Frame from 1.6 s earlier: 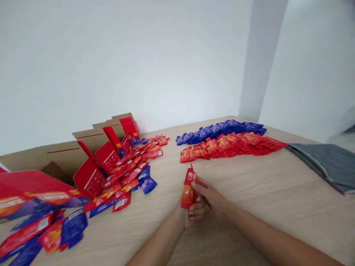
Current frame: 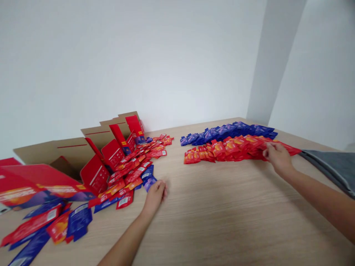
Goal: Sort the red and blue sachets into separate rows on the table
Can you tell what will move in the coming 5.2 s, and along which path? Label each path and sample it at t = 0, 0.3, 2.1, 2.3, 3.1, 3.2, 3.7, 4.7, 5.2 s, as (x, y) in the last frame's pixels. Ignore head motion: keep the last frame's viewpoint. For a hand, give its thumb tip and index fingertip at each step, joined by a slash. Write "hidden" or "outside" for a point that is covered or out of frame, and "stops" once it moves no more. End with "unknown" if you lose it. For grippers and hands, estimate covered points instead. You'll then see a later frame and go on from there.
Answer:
red sachet: hidden hidden (202, 184) (250, 140) (245, 143) hidden hidden hidden hidden
red sachet: hidden hidden (131, 199) (131, 199) (131, 199) (131, 199) (133, 197) (193, 180) hidden
left hand: (166, 180)/(167, 189) (136, 179)/(135, 174) (208, 192)/(206, 208) (199, 186)/(204, 207) (204, 190)/(203, 205) (196, 186)/(194, 200) (136, 202)/(139, 189) (176, 177)/(176, 174) (182, 180)/(184, 180)

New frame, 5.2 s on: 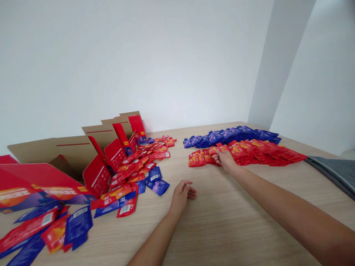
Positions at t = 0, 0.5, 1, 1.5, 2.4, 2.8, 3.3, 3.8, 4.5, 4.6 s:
red sachet: hidden hidden hidden (169, 161) (185, 164) (184, 160) (200, 154) (197, 157) (190, 160) (190, 160)
left hand: (191, 183)/(192, 183) (170, 178)/(172, 172) (151, 167)/(153, 169) (162, 168)/(163, 171) (188, 168)/(188, 176) (185, 160)/(182, 158) (201, 156)/(199, 151) (194, 157)/(195, 153) (181, 160)/(181, 154) (174, 158)/(172, 150)

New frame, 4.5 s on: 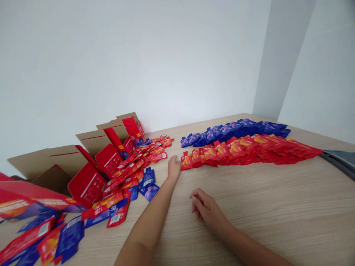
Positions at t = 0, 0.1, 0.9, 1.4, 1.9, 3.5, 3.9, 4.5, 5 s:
red sachet: (159, 157) (157, 156) (185, 198) (192, 186) (207, 150) hidden hidden hidden hidden
red sachet: hidden hidden hidden hidden hidden (135, 177) (189, 191) (197, 175) (214, 151)
left hand: (177, 161)/(176, 155) (169, 160)/(167, 152) (178, 199)/(180, 198) (194, 195)/(195, 200) (207, 157)/(206, 164) (133, 180)/(139, 178) unknown
right hand: (192, 198)/(190, 201) (192, 198)/(191, 201) (192, 199)/(191, 198) (198, 188)/(200, 193) (198, 193)/(194, 191) (195, 196)/(193, 195) (196, 194)/(190, 200) (205, 180)/(203, 188) (204, 181)/(201, 187)

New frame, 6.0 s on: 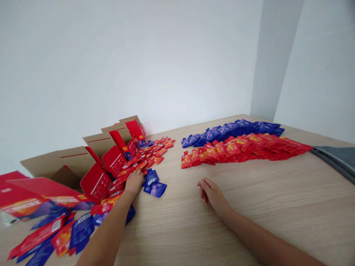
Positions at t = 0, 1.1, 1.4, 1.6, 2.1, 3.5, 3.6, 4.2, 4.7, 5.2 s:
red sachet: (139, 174) (199, 168) (210, 152) (216, 144) hidden hidden hidden hidden hidden hidden
red sachet: hidden hidden hidden hidden hidden (195, 183) (193, 181) (198, 158) (216, 145) hidden
left hand: (143, 176)/(144, 177) (195, 174)/(195, 177) unknown
right hand: (200, 180)/(199, 186) (206, 174)/(204, 181) (207, 173)/(203, 181) (203, 175)/(201, 183) (202, 178)/(201, 184) (202, 180)/(196, 181) (203, 180)/(196, 179) (206, 178)/(206, 166) (203, 181)/(202, 174) (204, 183)/(201, 177)

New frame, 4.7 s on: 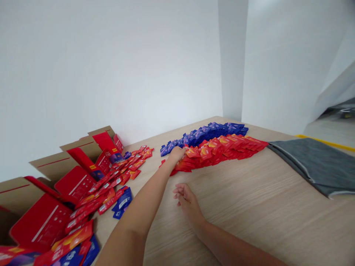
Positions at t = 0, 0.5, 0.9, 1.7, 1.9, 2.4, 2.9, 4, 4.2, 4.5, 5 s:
red sachet: (113, 199) (110, 204) (108, 207) (113, 186) (147, 184) (171, 187) (198, 151) hidden hidden hidden hidden
red sachet: hidden hidden hidden hidden hidden (101, 203) (101, 203) (108, 198) (107, 199) (112, 213) (116, 209)
left hand: (186, 148)/(185, 156) (116, 195)/(119, 200) (109, 207)/(111, 198) (109, 189)/(110, 190) (139, 190)/(138, 191) (172, 197)/(176, 206) (180, 201)/(183, 220) (112, 200)/(112, 194) (109, 199)/(112, 198) (111, 216)/(113, 210) (113, 215)/(118, 208)
right hand: (178, 195)/(176, 187) (177, 197)/(176, 191) (178, 197)/(177, 191) (174, 195)/(173, 193) (168, 199)/(165, 198) (177, 188)/(180, 196) (202, 145)/(203, 151) (172, 198)/(169, 199) (172, 197)/(169, 198) (172, 199)/(169, 200) (166, 205)/(165, 201)

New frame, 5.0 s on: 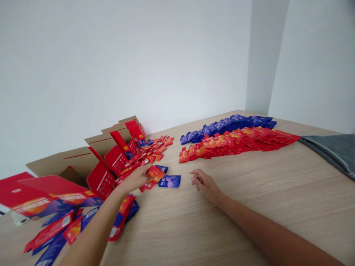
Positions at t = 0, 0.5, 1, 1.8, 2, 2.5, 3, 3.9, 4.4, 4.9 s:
red sachet: (155, 174) (200, 169) (230, 138) hidden hidden hidden hidden hidden hidden hidden
blue sachet: (171, 181) (171, 181) (171, 181) (171, 181) (171, 181) (171, 181) (171, 181) (171, 181) (138, 188) hidden
left hand: (151, 179)/(154, 176) (189, 170)/(188, 166) (198, 183)/(199, 179) (176, 177)/(179, 173) (152, 176)/(153, 171) (148, 168)/(148, 164) unknown
right hand: (193, 179)/(190, 175) (206, 164)/(203, 169) (231, 133)/(236, 140) (198, 170)/(197, 169) (197, 172)/(195, 171) (195, 174)/(193, 175) (195, 172)/(193, 173) (194, 173)/(193, 179) (193, 174)/(194, 180) (191, 174)/(191, 180)

